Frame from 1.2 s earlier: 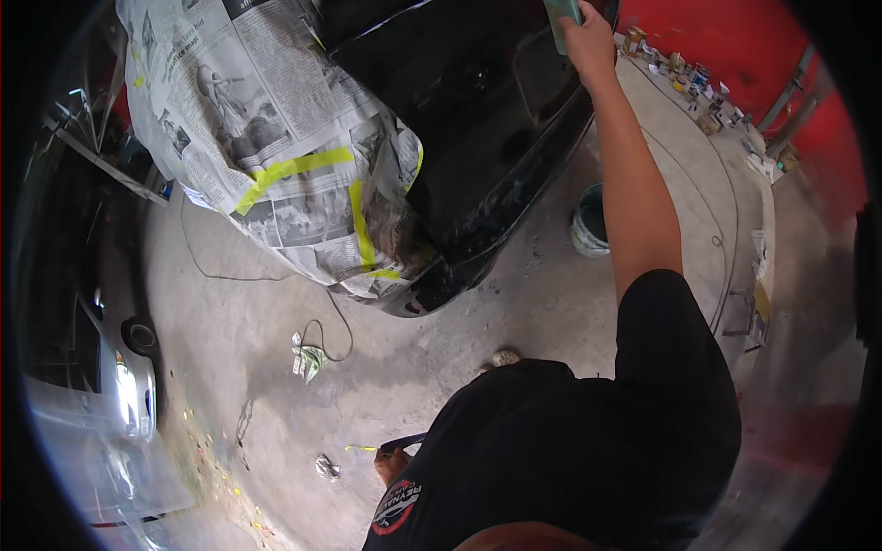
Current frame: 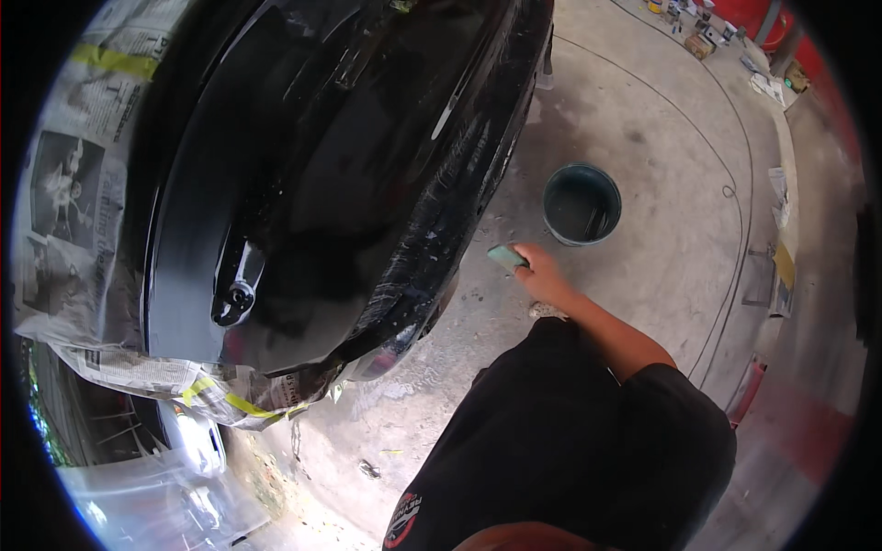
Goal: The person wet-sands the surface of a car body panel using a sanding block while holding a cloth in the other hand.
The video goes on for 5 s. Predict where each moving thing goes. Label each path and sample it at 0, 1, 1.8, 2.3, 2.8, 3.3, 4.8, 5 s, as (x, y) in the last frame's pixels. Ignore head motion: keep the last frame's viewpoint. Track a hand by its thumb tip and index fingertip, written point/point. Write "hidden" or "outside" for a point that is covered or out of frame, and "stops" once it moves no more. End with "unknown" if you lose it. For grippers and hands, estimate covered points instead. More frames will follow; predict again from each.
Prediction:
green sanding block: (506, 256) (473, 64) (489, 100) (372, 341) (288, 226) (359, 246) (652, 157) (609, 110)
dark flat strip bunched with a yellowish cloth: hidden hidden (447, 504) (439, 488) (475, 478) (478, 475) (574, 340) (592, 335)
left hand: (433, 451)/(429, 452) (458, 486)/(457, 488) (456, 502)/(453, 504) (438, 496)/(437, 494) (475, 483)/(473, 481) (476, 480)/(473, 480) (575, 344)/(568, 348) (594, 341)/(589, 343)
right hand: (517, 269)/(509, 249) (476, 76)/(473, 52) (487, 100)/(488, 80) (391, 339)/(366, 330) (318, 199)/(281, 206) (379, 239)/(345, 252) (656, 161)/(652, 157) (617, 113)/(609, 104)

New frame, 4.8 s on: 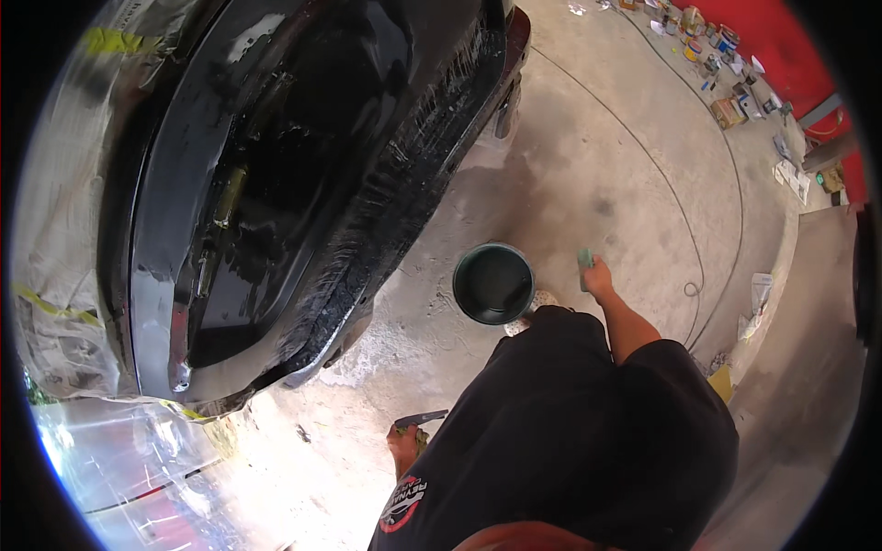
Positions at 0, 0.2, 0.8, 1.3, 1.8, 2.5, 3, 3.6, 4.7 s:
green sanding block: (586, 260) (533, 214) (381, 34) (419, 253) (426, 90) (409, 151) (378, 148) (282, 348) (383, 147)
dark flat strip bunched with a yellowish cloth: (416, 420) (432, 421) hidden hidden (486, 465) (496, 454) (503, 445) (584, 465) (619, 374)
left hand: (414, 424)/(410, 423) (430, 428)/(428, 426) (500, 430)/(497, 430) (512, 441)/(509, 442) (492, 464)/(489, 465) (525, 456)/(523, 457) (502, 455)/(502, 454) (586, 460)/(589, 462) (619, 379)/(621, 382)
right hand: (586, 268)/(587, 259) (541, 220)/(538, 205) (399, 39)/(361, 40) (438, 247)/(418, 246) (425, 108)/(421, 78) (419, 162)/(402, 137) (385, 165)/(367, 133) (298, 350)/(275, 341) (405, 151)/(398, 155)

